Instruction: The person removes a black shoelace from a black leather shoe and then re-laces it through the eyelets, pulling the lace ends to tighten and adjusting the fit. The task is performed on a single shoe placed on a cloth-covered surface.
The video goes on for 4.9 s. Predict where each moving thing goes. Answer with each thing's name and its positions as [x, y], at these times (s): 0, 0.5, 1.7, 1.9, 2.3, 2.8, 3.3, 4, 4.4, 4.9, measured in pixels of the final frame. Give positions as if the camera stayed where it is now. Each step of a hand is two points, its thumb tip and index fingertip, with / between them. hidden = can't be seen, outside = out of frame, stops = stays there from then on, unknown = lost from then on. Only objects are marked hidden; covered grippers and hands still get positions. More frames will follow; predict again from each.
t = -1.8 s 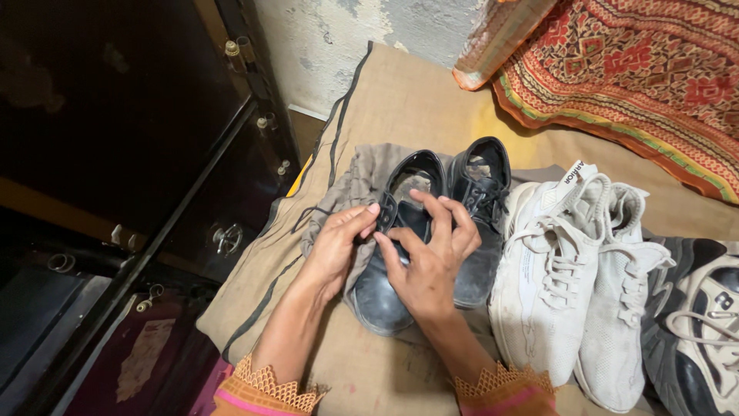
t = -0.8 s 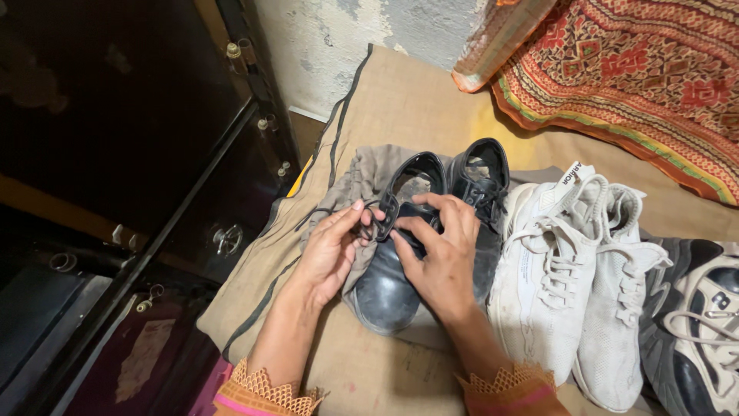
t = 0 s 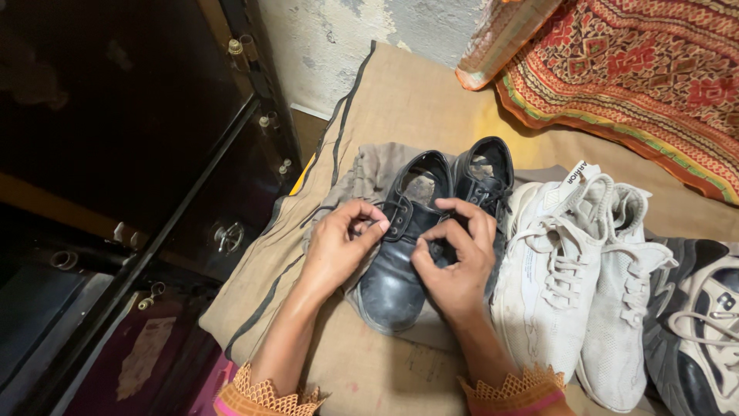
black shoelace: [382, 226] [388, 228] [385, 229] [381, 227] [382, 222] [382, 225] [386, 222] [382, 204] [384, 210] [386, 217]
left hand: [385, 227]/[378, 219] [399, 241]/[393, 226] [397, 238]/[385, 216] [384, 233]/[372, 225] [371, 210]/[372, 217] [369, 208]/[369, 217] [370, 210]/[370, 215] [369, 191]/[361, 187] [382, 209]/[378, 199] [394, 233]/[386, 209]
right hand: [422, 244]/[428, 238] [417, 243]/[422, 231] [420, 241]/[421, 231] [436, 237]/[435, 226] [427, 234]/[431, 222] [387, 236]/[401, 226] [391, 255]/[401, 225] [459, 229]/[455, 223] [446, 238]/[447, 226] [441, 248]/[445, 230]

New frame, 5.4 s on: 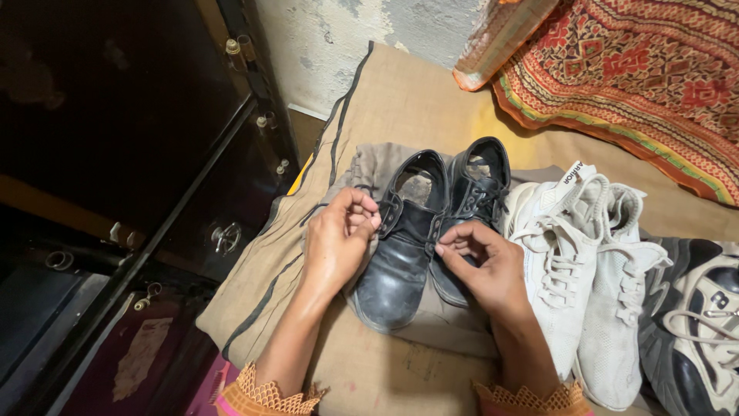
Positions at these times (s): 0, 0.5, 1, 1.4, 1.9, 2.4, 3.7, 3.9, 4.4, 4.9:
black shoelace: [381, 218] [381, 222] [379, 222] [383, 227] [375, 225] [373, 229] [370, 208] [369, 202] [363, 212] [360, 212]
left hand: [374, 220]/[370, 209] [376, 223]/[372, 215] [370, 221]/[371, 214] [383, 237]/[379, 215] [370, 227]/[371, 213] [366, 231]/[372, 217] [354, 193]/[348, 173] [362, 187]/[347, 156] [434, 226]/[433, 210] [414, 228]/[411, 218]
right hand: [440, 249]/[444, 239] [426, 246]/[430, 231] [398, 241]/[405, 218] [397, 236]/[400, 223] [382, 234]/[389, 223] [382, 237]/[386, 229] [436, 221]/[434, 208] [455, 215]/[456, 204] [421, 246]/[443, 218] [428, 248]/[446, 226]

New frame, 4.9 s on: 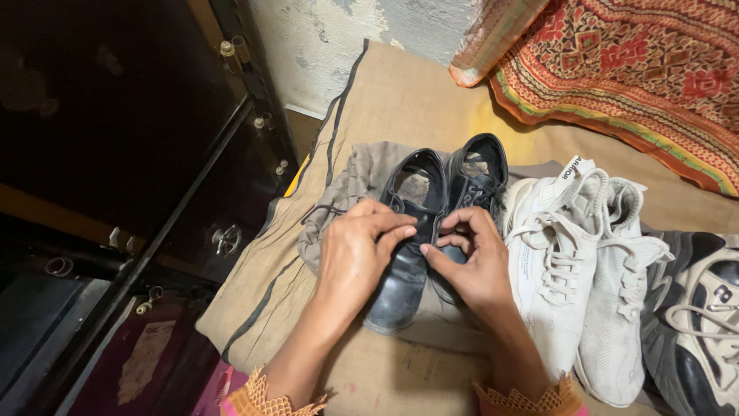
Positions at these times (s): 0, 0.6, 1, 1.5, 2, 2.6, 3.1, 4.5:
left hand: [410, 228]/[407, 218] [422, 240]/[424, 232] [425, 242]/[420, 237] [426, 242]/[424, 232] [429, 245]/[425, 237] stops
right hand: [425, 248]/[444, 225] [433, 253]/[448, 230] [434, 254]/[448, 229] [434, 254]/[449, 230] [445, 252]/[448, 232] [445, 242]/[450, 236] stops

